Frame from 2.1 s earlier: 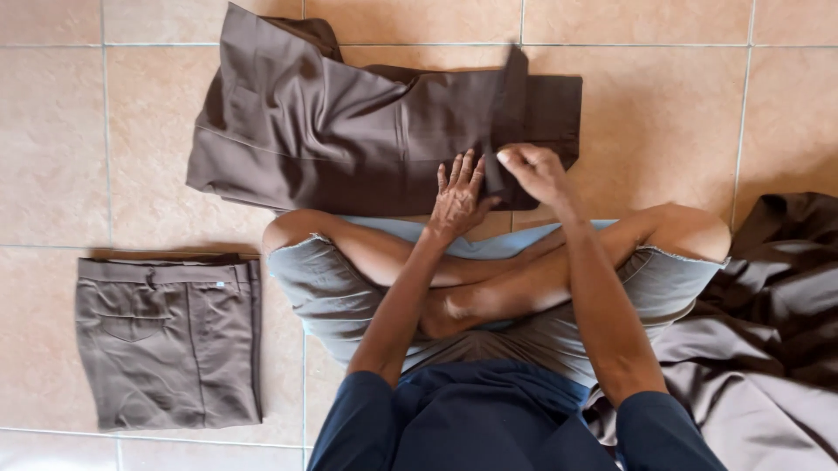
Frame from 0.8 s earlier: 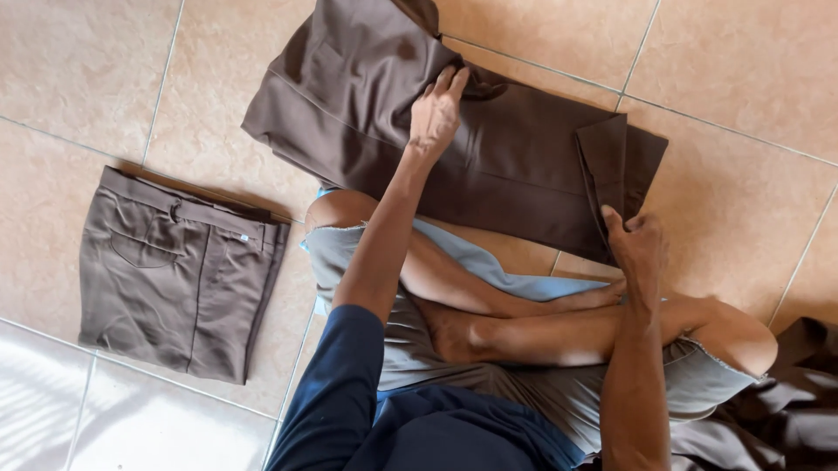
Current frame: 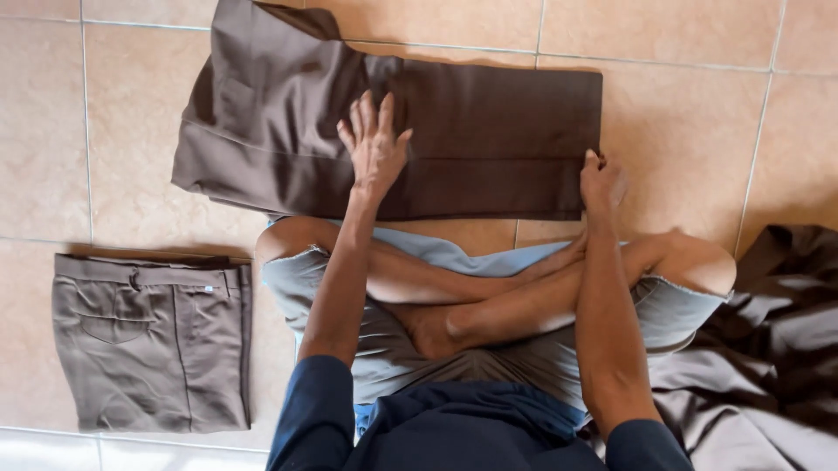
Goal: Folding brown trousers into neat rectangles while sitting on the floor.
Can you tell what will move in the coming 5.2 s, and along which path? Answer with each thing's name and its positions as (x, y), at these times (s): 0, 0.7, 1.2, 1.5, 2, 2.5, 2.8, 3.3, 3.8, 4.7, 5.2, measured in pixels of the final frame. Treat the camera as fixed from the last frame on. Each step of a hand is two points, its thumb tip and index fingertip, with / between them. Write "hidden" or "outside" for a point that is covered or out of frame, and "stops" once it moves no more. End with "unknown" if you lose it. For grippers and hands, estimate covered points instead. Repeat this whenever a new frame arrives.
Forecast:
brown trousers: (380, 133) (396, 132) (402, 134) (426, 133) (426, 137) (423, 134) (412, 138) (399, 150) (446, 148) (409, 130) (469, 130)
left hand: (411, 130)/(388, 96) (407, 212)/(403, 206) (405, 219)/(399, 214) (399, 195)/(380, 173) (407, 154)/(380, 126) (465, 147)/(434, 108) (516, 178)/(486, 133) (500, 191)/(463, 150) (506, 138)/(509, 117) (396, 160)/(382, 156) (469, 162)/(449, 151)
right hand: (591, 157)/(596, 158) (590, 158)/(604, 159) (590, 168)/(606, 168) (621, 169)/(632, 174) (620, 174)/(633, 176) (621, 165)/(629, 171) (609, 161)/(627, 163) (625, 152)/(628, 156) (668, 78)/(693, 80) (549, 135)/(563, 128) (618, 160)/(639, 156)

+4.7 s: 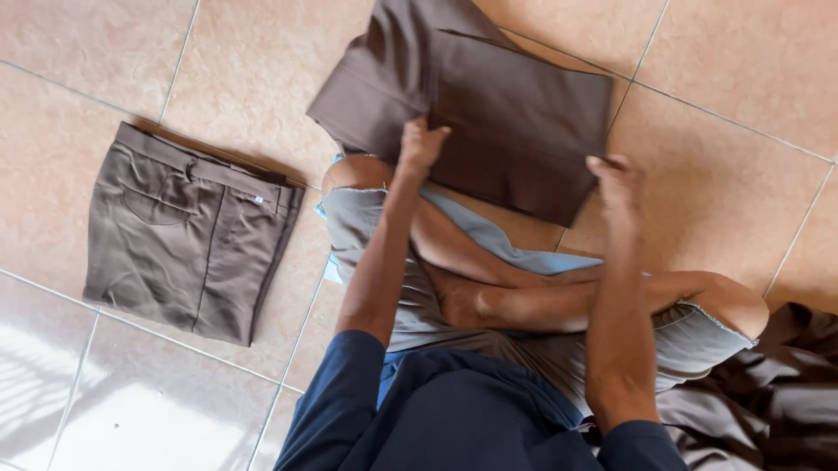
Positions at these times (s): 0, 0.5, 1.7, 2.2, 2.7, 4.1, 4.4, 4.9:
brown trousers: (469, 111) (524, 129) (528, 126) (533, 123) (531, 140) (538, 140) (517, 132) (528, 113)
left hand: (450, 134)/(436, 127) (517, 157)/(498, 143) (381, 98)/(390, 124) (408, 89)/(395, 88) (394, 132)/(420, 147) (450, 157)/(462, 134) (392, 169)/(381, 146) (423, 73)/(420, 69)
right hand: (595, 156)/(608, 155) (651, 197)/(670, 200) (575, 186)/(618, 168) (572, 185)/(615, 168) (572, 190)/(615, 171) (490, 164)/(498, 123) (423, 128)/(424, 121) (506, 119)/(515, 102)

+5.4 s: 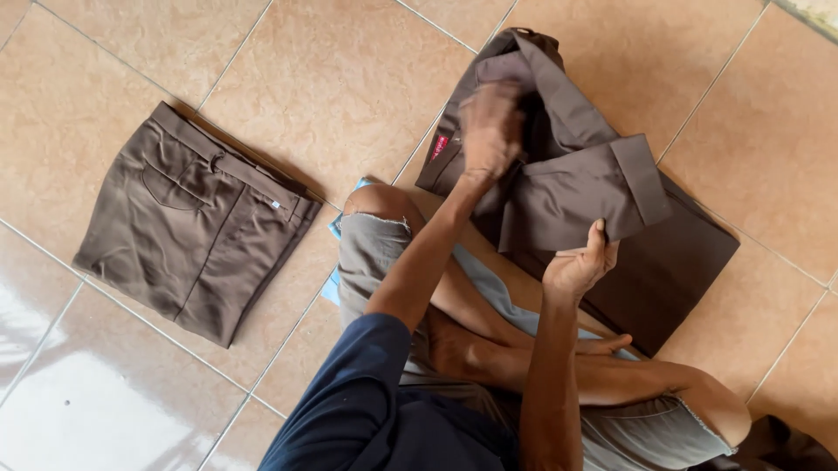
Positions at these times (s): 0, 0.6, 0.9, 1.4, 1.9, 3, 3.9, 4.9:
brown trousers: (583, 190) (576, 193) (569, 200) (565, 190) (580, 196) (589, 208) (544, 170) (575, 176)
left hand: (516, 125)/(514, 96) (406, 104)/(401, 92) (394, 103)/(386, 81) (477, 149)/(471, 121) (577, 227)/(559, 202) (568, 240)/(573, 216) (517, 223)/(536, 235) (518, 207)/(507, 172)
right hand: (601, 226)/(609, 208) (581, 218)/(582, 219) (468, 220)/(479, 183) (536, 263)/(569, 240) (636, 285)/(640, 280) (786, 335)/(786, 333) (587, 162)/(601, 159) (577, 219)/(609, 205)

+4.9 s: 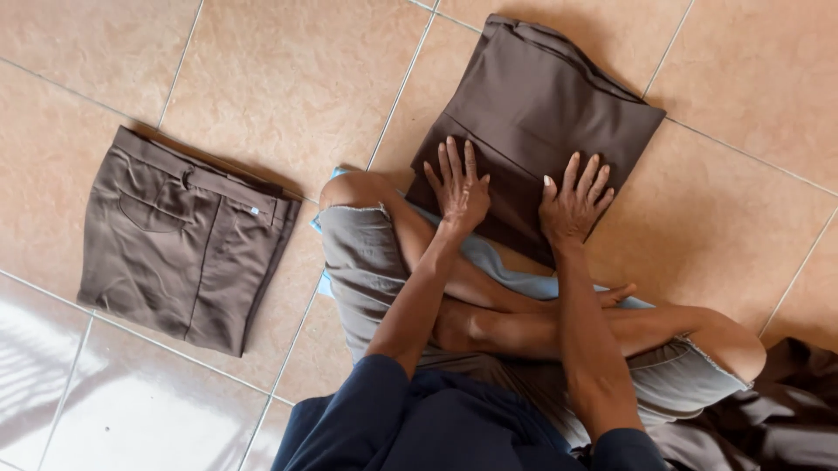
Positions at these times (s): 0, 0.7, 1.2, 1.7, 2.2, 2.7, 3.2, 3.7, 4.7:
brown trousers: (537, 133) (546, 143) (673, 74) (551, 135) (564, 133) (558, 131) (565, 127) (562, 125) (571, 135)
left hand: (487, 178)/(467, 145) (479, 134)/(475, 117) (666, 90)/(677, 97) (503, 212)/(495, 185) (470, 186)/(460, 180) (473, 179)/(471, 187) (488, 193)/(477, 201) (484, 192)/(470, 195) (491, 187)/(484, 192)
right hand: (549, 177)/(578, 154) (557, 170)/(583, 157) outside (627, 204)/(644, 221) (514, 214)/(509, 191) (513, 203)/(505, 191) (610, 139)/(631, 120) (616, 157)/(640, 146) (542, 204)/(537, 214)

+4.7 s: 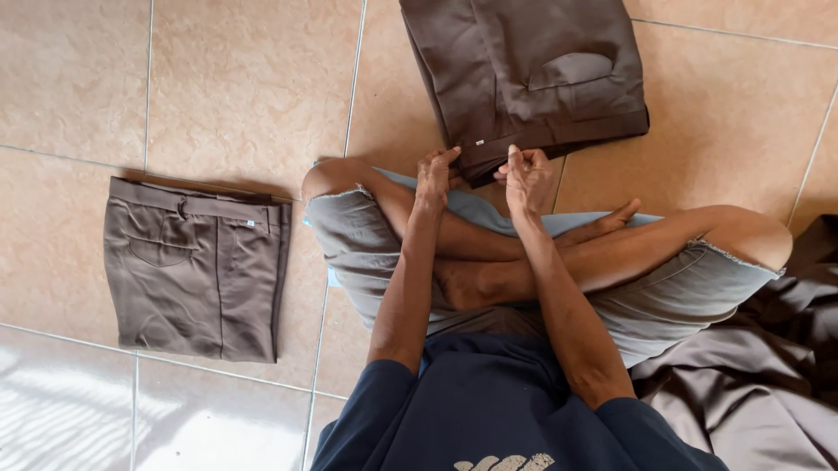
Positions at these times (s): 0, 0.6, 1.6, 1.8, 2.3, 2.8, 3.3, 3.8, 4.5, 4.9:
brown trousers: (526, 68) (534, 66) (541, 83) (530, 86) (533, 81) (531, 89) (538, 104) (541, 100) (529, 92) (530, 97)
left hand: (461, 145)/(457, 153) (468, 136)/(455, 161) (446, 130)/(431, 131) (498, 187)/(486, 191) (415, 99)/(401, 82) (413, 114)/(404, 110) (406, 121)/(398, 121) (408, 128)/(397, 127) (401, 122)/(393, 126) (395, 113)/(389, 117)
right hand: (515, 148)/(513, 160) (538, 157)/(559, 164) (622, 120)/(635, 116) (646, 81)/(657, 56) (645, 90)/(663, 86) (630, 109)/(633, 120) (558, 185)/(570, 194) (547, 219)/(567, 209) (635, 83)/(659, 64) (649, 88)/(659, 74)

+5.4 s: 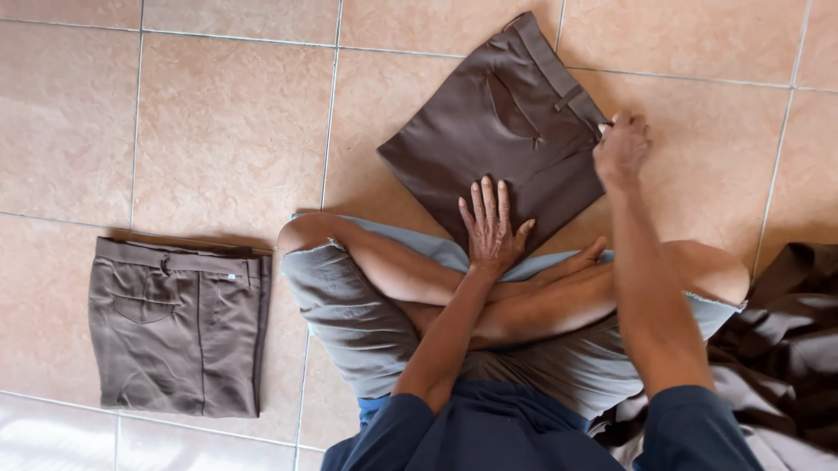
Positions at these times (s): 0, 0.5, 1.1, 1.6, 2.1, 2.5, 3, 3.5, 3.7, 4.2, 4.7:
brown trousers: (498, 144) (499, 143) (505, 143) (487, 149) (494, 145) (497, 136) (490, 128) (472, 130) (426, 127) (229, 217) (87, 421)
left hand: (534, 220)/(503, 182) (515, 208)/(476, 172) (458, 171)/(416, 155) (447, 168)/(403, 145) (444, 196)/(412, 166) (433, 187)/(417, 178) (414, 144)/(392, 142) (385, 139)/(366, 124) (328, 159)/(318, 142) (132, 299)/(113, 284) outside
right hand: (606, 130)/(618, 122) (542, 130)/(560, 97) (520, 116)/(541, 84) (566, 144)/(581, 117) (575, 152)/(598, 137) (574, 144)/(596, 142) (552, 145)/(578, 138) (549, 116)/(556, 94) (516, 108)/(509, 81) (321, 144)/(292, 127) (133, 324)/(101, 320)

